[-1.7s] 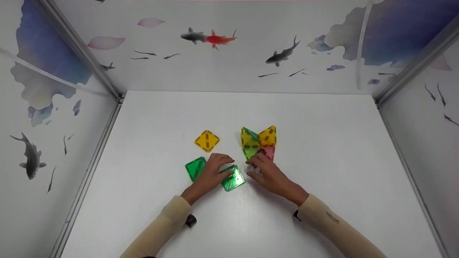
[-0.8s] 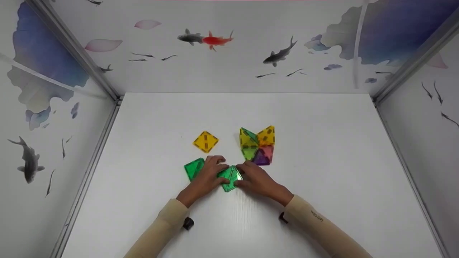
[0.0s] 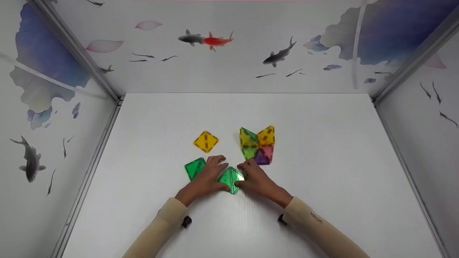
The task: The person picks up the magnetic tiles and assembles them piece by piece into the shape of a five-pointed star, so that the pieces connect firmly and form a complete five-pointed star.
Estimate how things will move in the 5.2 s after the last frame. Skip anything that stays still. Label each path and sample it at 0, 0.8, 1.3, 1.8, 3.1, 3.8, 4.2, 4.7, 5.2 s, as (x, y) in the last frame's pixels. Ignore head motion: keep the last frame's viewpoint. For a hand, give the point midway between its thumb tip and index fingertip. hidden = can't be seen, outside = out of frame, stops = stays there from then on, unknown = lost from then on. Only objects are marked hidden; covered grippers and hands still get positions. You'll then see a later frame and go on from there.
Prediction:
green magnetic tile pair: (232, 180) (232, 180) (233, 180) (237, 176) (259, 156) (271, 152) stops
left hand: (234, 176) (235, 177) (238, 176) (238, 171) (256, 151) (269, 146) (270, 147) (267, 146) (263, 149)
right hand: (239, 176) (240, 177) (240, 176) (244, 170) (272, 161) (282, 156) (285, 155) stops

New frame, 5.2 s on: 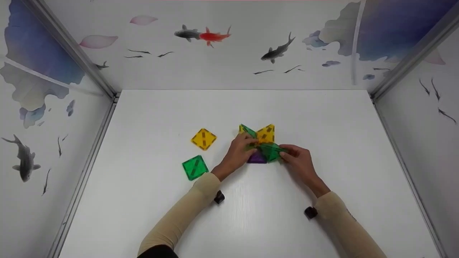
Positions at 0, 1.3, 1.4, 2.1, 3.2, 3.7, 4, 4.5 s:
green magnetic tile pair: (195, 167) (197, 167) (197, 168) (196, 167) (198, 168) (201, 171) (204, 170) (213, 170)
left hand: (261, 146) (206, 160) (202, 163) (194, 172) (195, 170) (200, 170) (203, 170) (215, 169)
right hand: (282, 150) (243, 157) (234, 160) (211, 163) (207, 160) (210, 162) (211, 162) (221, 162)

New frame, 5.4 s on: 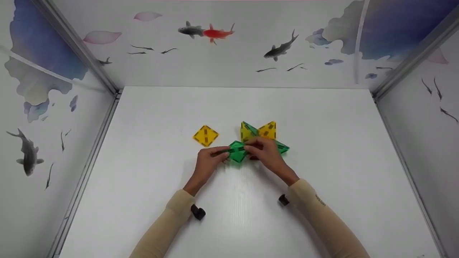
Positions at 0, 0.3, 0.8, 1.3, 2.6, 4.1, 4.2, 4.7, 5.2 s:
green magnetic tile pair: (237, 152) (240, 149) (245, 148) (246, 148) (245, 142) stops
yellow magnetic tile pair: (206, 135) (206, 135) (206, 135) (206, 135) (206, 135) (212, 146) (214, 150) (221, 169) (222, 171)
left hand: (233, 151) (235, 147) (239, 145) (242, 145) (233, 140) (213, 150) (215, 153) (222, 168) (222, 169)
right hand: (248, 147) (251, 145) (257, 143) (258, 142) (260, 142) (236, 164) stops

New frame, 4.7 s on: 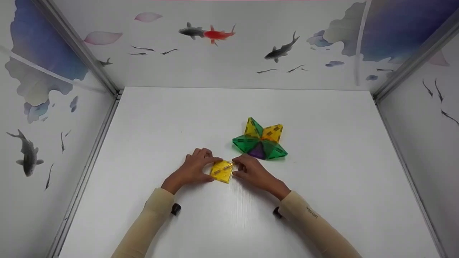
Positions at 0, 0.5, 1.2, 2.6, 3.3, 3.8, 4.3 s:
yellow magnetic tile pair: (222, 171) (222, 172) (223, 173) (244, 176) (246, 173) (250, 160) (255, 156)
left hand: (222, 170) (223, 171) (223, 171) (242, 172) (246, 166) (251, 167) (257, 162)
right hand: (235, 168) (235, 168) (235, 169) (252, 166) (255, 162) (261, 152) (261, 146)

